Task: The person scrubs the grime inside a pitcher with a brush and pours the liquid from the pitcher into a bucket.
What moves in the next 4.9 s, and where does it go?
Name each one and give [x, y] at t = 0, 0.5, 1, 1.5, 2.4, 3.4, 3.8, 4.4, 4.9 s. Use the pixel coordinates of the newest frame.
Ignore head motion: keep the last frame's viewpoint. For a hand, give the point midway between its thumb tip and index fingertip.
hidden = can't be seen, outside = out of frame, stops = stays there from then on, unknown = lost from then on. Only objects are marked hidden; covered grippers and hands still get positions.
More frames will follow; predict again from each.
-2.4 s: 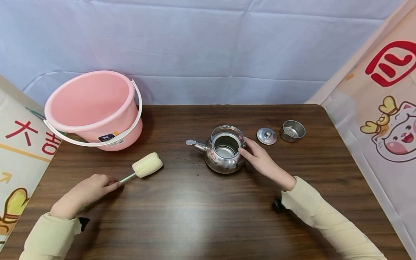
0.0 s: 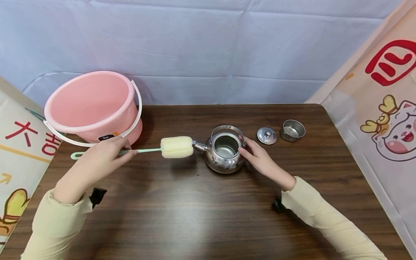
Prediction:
yellow sponge brush with green handle: [176, 147] [184, 143] [195, 138] [202, 135] [216, 136] [223, 139] stops
left hand: [138, 153] [147, 147] [157, 141] [163, 135] [180, 131] [192, 130] [195, 130] [197, 131] [199, 131]

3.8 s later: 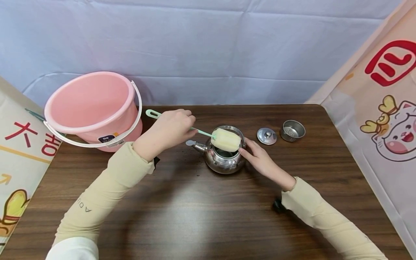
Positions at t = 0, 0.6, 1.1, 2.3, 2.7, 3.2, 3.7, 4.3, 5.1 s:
yellow sponge brush with green handle: [224, 140] [224, 141] [224, 142] [226, 147] [227, 149] [228, 148] [229, 147] [226, 144] [224, 147]
left hand: [195, 130] [198, 131] [200, 131] [205, 136] stops

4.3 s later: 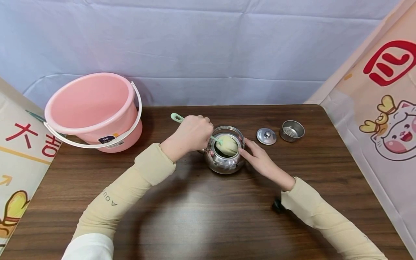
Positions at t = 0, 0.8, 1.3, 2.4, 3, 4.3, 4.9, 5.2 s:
left hand: [207, 134] [208, 137] [207, 135] [210, 136] [207, 135] [207, 138] [206, 140] [211, 147]

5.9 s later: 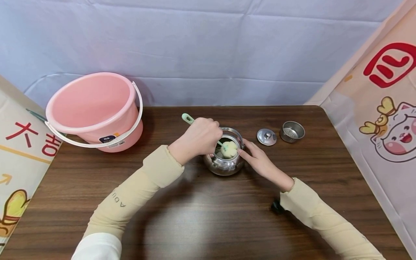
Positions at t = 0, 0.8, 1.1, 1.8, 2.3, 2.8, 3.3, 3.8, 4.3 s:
left hand: [215, 141] [211, 136] [209, 136] [206, 138] [205, 140] [209, 143] [213, 149] [215, 144] [213, 137]

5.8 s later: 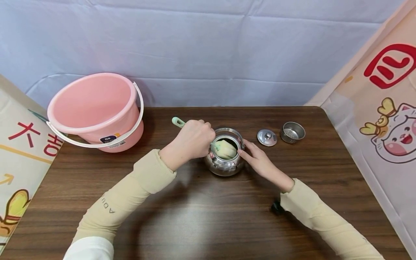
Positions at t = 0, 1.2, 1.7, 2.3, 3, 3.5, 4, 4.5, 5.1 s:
left hand: [207, 142] [216, 143] [214, 139] [211, 138] [212, 148] [214, 147] [216, 145] [216, 143] [211, 139]

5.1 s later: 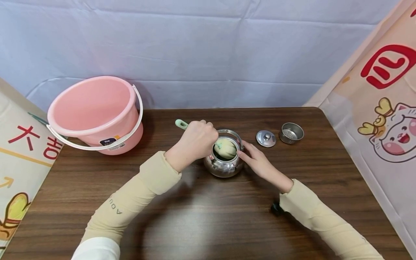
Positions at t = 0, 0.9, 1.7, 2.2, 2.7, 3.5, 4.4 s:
left hand: [210, 140] [210, 147] [214, 150] [219, 148] [219, 146] [211, 141] [208, 149]

